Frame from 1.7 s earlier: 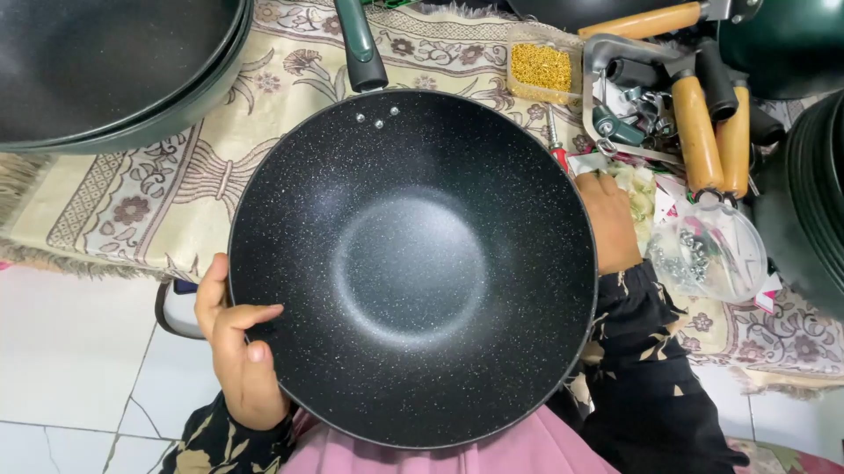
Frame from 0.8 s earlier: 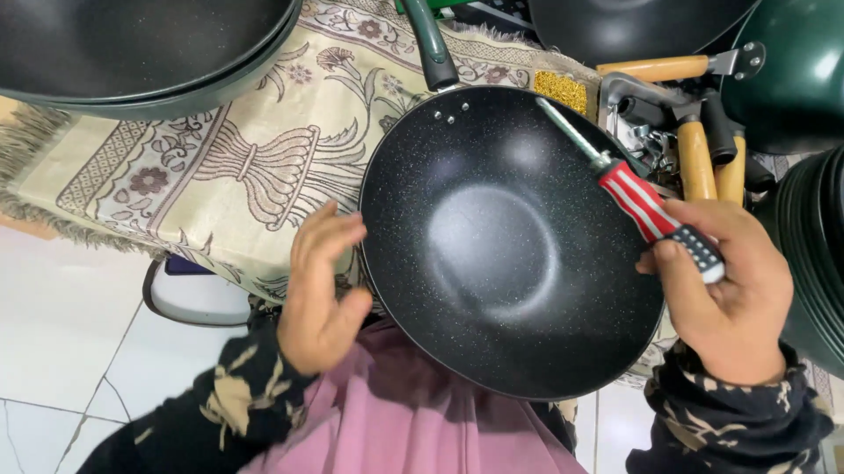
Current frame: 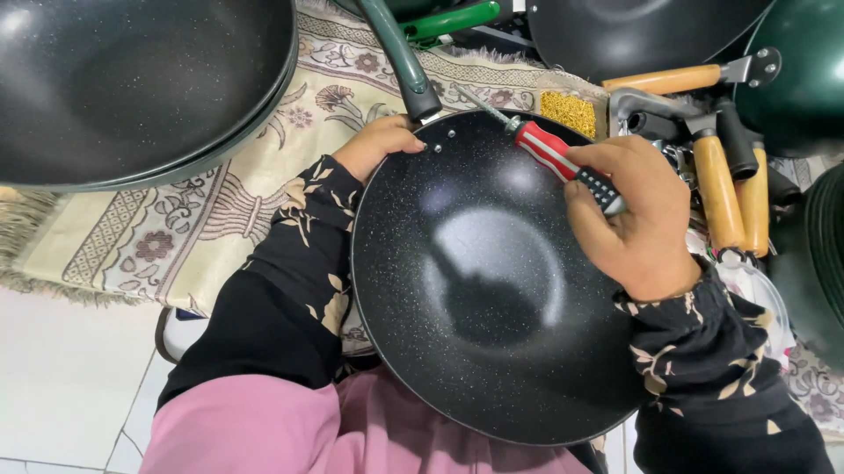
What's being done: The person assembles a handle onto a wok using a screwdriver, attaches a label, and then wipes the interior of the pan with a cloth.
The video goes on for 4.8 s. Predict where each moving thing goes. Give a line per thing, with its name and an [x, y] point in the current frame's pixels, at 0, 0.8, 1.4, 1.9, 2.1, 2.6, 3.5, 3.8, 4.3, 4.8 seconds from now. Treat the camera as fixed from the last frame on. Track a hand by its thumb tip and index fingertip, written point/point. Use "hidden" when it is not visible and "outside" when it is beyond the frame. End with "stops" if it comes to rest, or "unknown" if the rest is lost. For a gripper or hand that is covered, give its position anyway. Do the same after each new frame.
screwdriver with stars-and-stripes handle: [537, 140] [511, 160] [511, 162] [506, 163] [506, 164] [505, 161] [502, 163] [497, 171] [489, 176] [488, 174]
left hand: [413, 141]/[422, 140] [408, 131]/[416, 138] [409, 127]/[417, 130] [402, 129]/[409, 131] [401, 127]/[409, 129] [399, 126]/[405, 129] [398, 128]/[407, 129] [401, 127]/[413, 125] [399, 127]/[408, 132] [400, 128]/[409, 134]
right hand: [576, 194]/[574, 158] [547, 210]/[540, 175] [543, 210]/[535, 177] [518, 210]/[522, 191] [529, 208]/[521, 189] [529, 196]/[527, 171] [521, 200]/[525, 169] [521, 207]/[524, 182] [514, 208]/[511, 184] [511, 208]/[506, 181]

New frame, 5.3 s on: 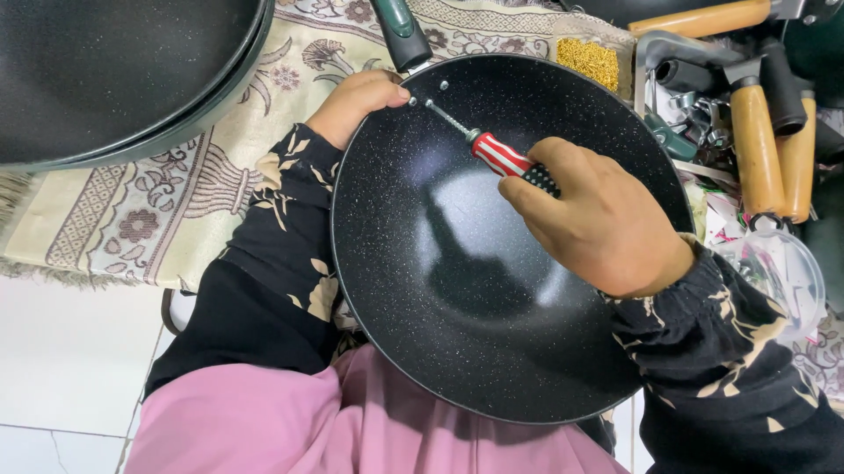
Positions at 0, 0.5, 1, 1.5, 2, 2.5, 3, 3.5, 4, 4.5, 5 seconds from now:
right hand: [521, 195]/[509, 176] [525, 184]/[519, 160] [523, 185]/[533, 148] [537, 170]/[546, 143] [527, 184]/[530, 148] [520, 184]/[523, 148] [514, 182]/[517, 148] [503, 193]/[505, 174] [522, 188]/[505, 172] [509, 188]/[511, 160] [521, 178]/[530, 143]

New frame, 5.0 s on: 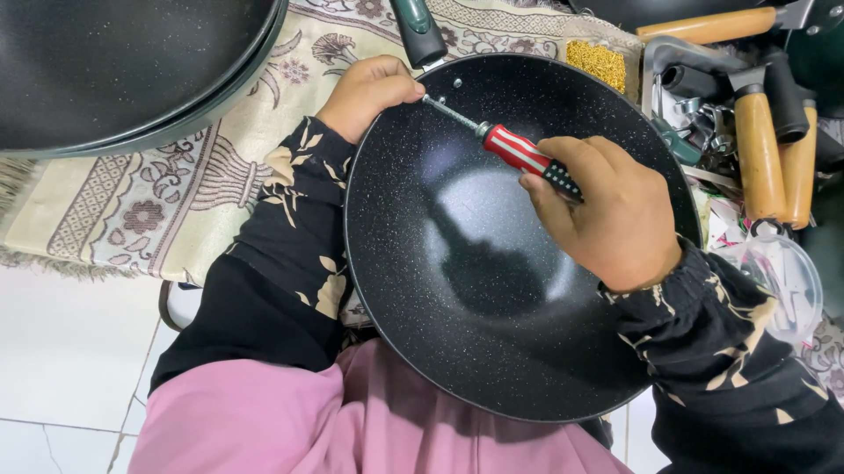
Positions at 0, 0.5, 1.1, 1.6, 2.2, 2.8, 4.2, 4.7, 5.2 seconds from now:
screwdriver with stars-and-stripes handle: [504, 142] [504, 147] [505, 143] [506, 146] [508, 147] [502, 145] [519, 137] stops
left hand: [412, 86]/[413, 93] [413, 88]/[414, 95] [414, 87]/[414, 95] [416, 86]/[418, 95] [419, 88]/[419, 90] [422, 90]/[417, 91] [432, 89]/[438, 74] [436, 83]/[441, 76] [431, 83]/[435, 83]
right hand: [535, 180]/[547, 145] [547, 205]/[557, 153] [534, 186]/[549, 149] [538, 182]/[552, 149] [545, 201]/[555, 152] [529, 189]/[533, 158] [554, 187]/[560, 150] stops

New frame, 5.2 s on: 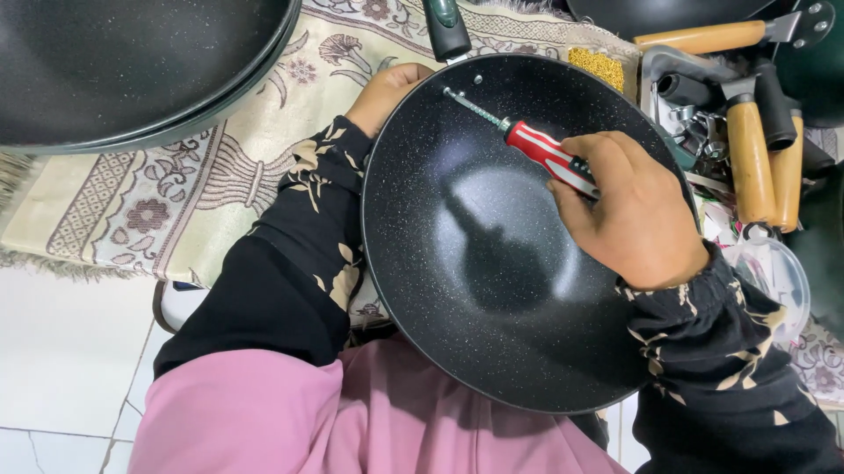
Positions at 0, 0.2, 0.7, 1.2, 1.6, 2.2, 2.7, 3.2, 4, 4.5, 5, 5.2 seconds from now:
black speckled wok with dark green handle: [525, 234] [525, 235] [526, 235] [523, 234] [523, 235] [522, 236] [522, 236] [519, 234] [527, 247] [514, 242] [505, 259] [509, 258]
screwdriver with stars-and-stripes handle: [526, 140] [523, 142] [525, 142] [527, 136] [522, 141] [522, 142] [528, 139] [530, 137] [786, 215] [724, 231] [699, 251] hidden
left hand: [434, 84]/[437, 83] [431, 85]/[437, 84] [435, 86]/[440, 81] [435, 88]/[437, 82] [434, 87]/[436, 82] [433, 89]/[436, 83] [435, 89]/[436, 84] [432, 86]/[434, 84] [426, 111]/[461, 91] [403, 119]/[435, 99] [408, 117]/[441, 100] [410, 116]/[443, 95]
right hand: [564, 188]/[571, 145] [554, 194]/[566, 153] [570, 198]/[569, 147] [570, 186]/[570, 143] [555, 190]/[569, 151] [559, 180]/[569, 150] [565, 170]/[570, 151] [571, 170]/[577, 142] [803, 269]/[833, 258] [728, 276]/[758, 264] [702, 266]/[708, 251] [671, 265]/[690, 241]

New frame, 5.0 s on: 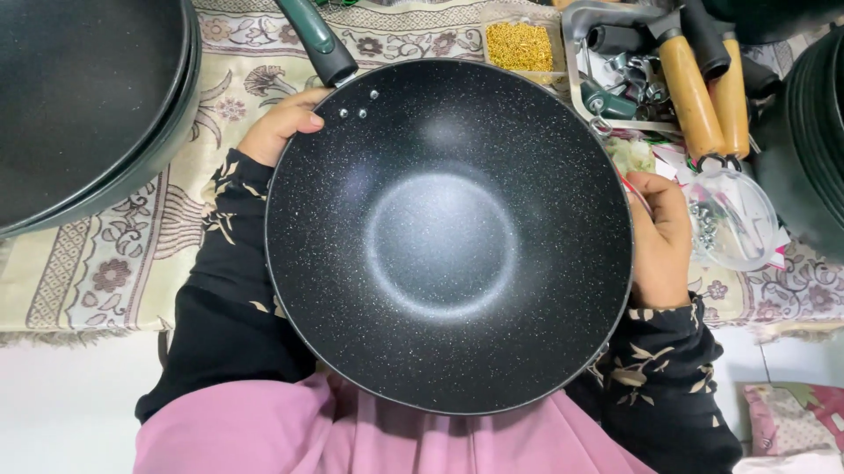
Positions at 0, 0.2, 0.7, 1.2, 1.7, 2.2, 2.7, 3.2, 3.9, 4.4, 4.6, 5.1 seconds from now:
black speckled wok with dark green handle: [448, 237] [452, 236] [439, 228] [426, 230] [388, 235] [376, 229] [374, 179] [373, 159] [348, 142] [379, 143] [377, 144] [368, 118]
screwdriver with stars-and-stripes handle: [625, 184] hidden hidden hidden hidden [555, 197] stops
left hand: [310, 123]/[343, 98] [313, 122]/[344, 93] [279, 128]/[294, 95] [272, 276]/[266, 227] [247, 290]/[237, 239] [261, 319]/[251, 270] [337, 332]/[329, 283] [289, 269]/[301, 262] [347, 297]/[309, 276] [323, 286]/[295, 237] [462, 368]/[466, 335] [556, 292]/[582, 258]
right hand: [627, 199]/[631, 182] [600, 205]/[611, 176] [600, 195]/[604, 176] [566, 233]/[572, 204] [514, 381]/[501, 366] [515, 334]/[516, 311] [422, 330]/[423, 314] [453, 292]/[441, 271] [603, 226]/[622, 202] [667, 257]/[710, 222] [671, 271]/[710, 233] [714, 223]/[706, 190]

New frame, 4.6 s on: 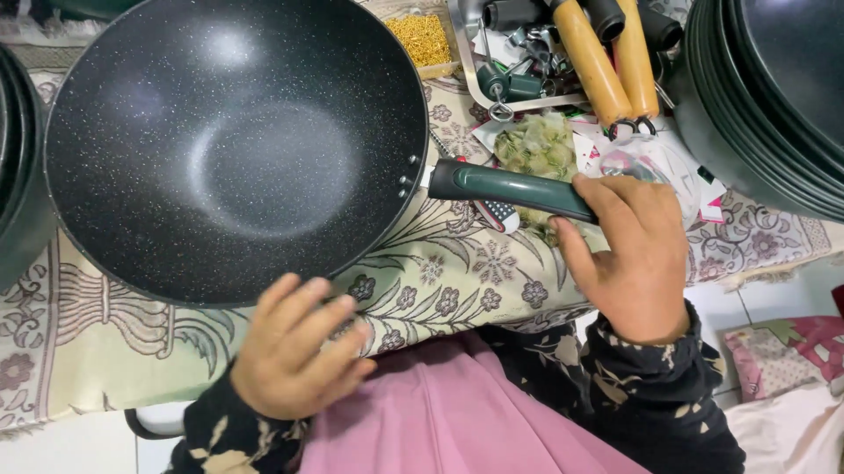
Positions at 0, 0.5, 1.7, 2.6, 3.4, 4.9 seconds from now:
small gold bead chain: hidden hidden hidden outside outside [575, 401]
left hand: [373, 359]/[367, 325] [415, 265]/[424, 226] [383, 3]/[375, 15] outside outside [494, 406]/[502, 396]
right hand: [559, 222]/[581, 177] [589, 166]/[578, 135] [429, 26]/[417, 22] outside outside [621, 405]/[620, 401]

